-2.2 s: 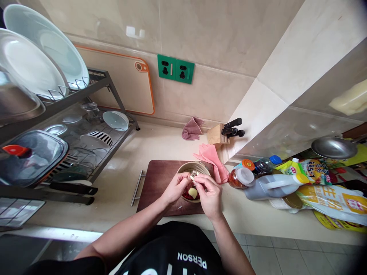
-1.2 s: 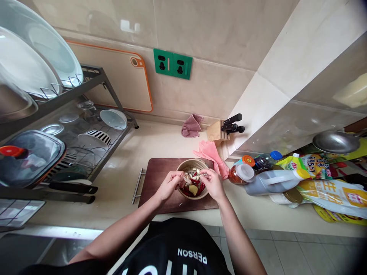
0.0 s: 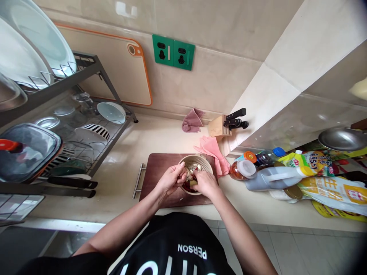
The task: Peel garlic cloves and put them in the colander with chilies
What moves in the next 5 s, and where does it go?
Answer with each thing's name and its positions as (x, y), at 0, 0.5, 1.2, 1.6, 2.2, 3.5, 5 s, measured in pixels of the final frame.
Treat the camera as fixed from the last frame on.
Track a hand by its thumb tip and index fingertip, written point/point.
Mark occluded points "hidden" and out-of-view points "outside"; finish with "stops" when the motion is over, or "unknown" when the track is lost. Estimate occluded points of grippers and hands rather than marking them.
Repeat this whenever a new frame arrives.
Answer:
yellow peeled ginger piece: (193, 184) (196, 169) (196, 169) (196, 169) hidden hidden hidden
garlic clove: hidden hidden hidden (197, 176) (198, 171) (191, 166) (194, 169)
left hand: (186, 162)/(180, 176) (176, 161)/(173, 177) (179, 163)/(176, 177) (179, 162)/(175, 177) (201, 173)/(195, 185) (192, 166)/(187, 175) (194, 171)/(189, 179)
right hand: (194, 186)/(194, 177) (199, 171)/(198, 169) (198, 182)/(194, 184) (198, 179)/(195, 179) (201, 176)/(199, 168) (195, 167)/(190, 166) (196, 172)/(194, 165)

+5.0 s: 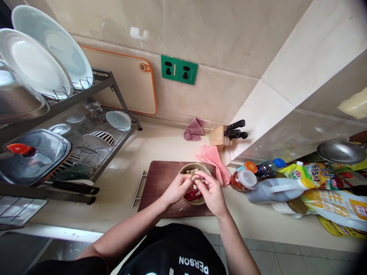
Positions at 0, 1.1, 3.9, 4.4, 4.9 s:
garlic clove: (194, 177) (197, 178) hidden hidden (201, 188)

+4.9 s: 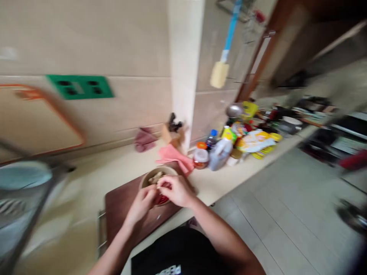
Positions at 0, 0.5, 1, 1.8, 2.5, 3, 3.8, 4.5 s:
garlic clove: (157, 186) (161, 176) (155, 178) (149, 181) (150, 182) (151, 180) (149, 181) (150, 184)
left hand: (163, 184)/(161, 195) (154, 183)/(153, 193) (152, 185)/(153, 190) (147, 177)/(153, 193) (152, 180)/(153, 193) (153, 187)/(154, 191) (150, 180)/(150, 193) (150, 182)/(148, 195)
right hand: (156, 190)/(154, 191) (162, 173)/(164, 170) (157, 176)/(157, 174) (152, 180)/(149, 181) (153, 179)/(151, 180) (154, 178)/(153, 178) (151, 180)/(148, 182) (152, 183)/(151, 182)

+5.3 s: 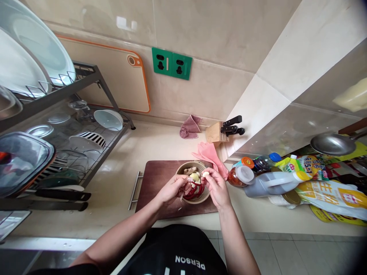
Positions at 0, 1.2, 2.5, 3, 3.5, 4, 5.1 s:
garlic clove: hidden hidden hidden hidden hidden (193, 169) (216, 172)
left hand: (190, 180)/(185, 189) (182, 175)/(177, 186) (173, 172)/(168, 183) (166, 167)/(165, 185) (183, 164)/(184, 177) (176, 164)/(172, 176) (168, 164)/(166, 179)
right hand: (206, 175)/(204, 172) (193, 177)/(191, 177) (183, 179)/(182, 182) (193, 175)/(190, 177) (187, 172)/(184, 175) (195, 170)/(191, 170) (218, 177)/(217, 171)

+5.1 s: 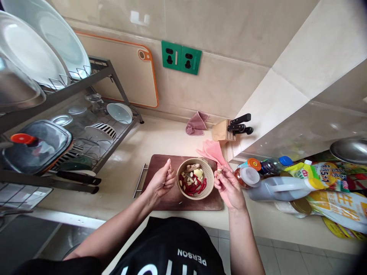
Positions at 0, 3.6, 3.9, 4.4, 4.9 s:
garlic clove: (219, 170) hidden hidden hidden outside

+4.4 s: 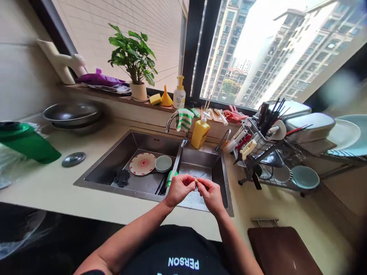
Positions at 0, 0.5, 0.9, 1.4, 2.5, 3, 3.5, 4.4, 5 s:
garlic clove: (196, 181) (195, 176) (198, 174) (198, 170) (197, 170) (197, 171) (196, 171) stops
left hand: (196, 183)/(197, 183) (195, 177)/(194, 177) (198, 175)/(198, 175) (197, 170)/(196, 170) (197, 170)/(195, 171) (199, 170)/(196, 173) (198, 170)/(196, 174) (196, 171)/(194, 174) (196, 172)/(194, 174)
right hand: (197, 182)/(193, 183) (196, 177)/(192, 177) (199, 174)/(195, 174) (200, 171)/(197, 170) (199, 171)/(195, 170) (200, 172)/(196, 171) (200, 173)/(196, 171) (196, 171)/(193, 172) (196, 172)/(193, 173)

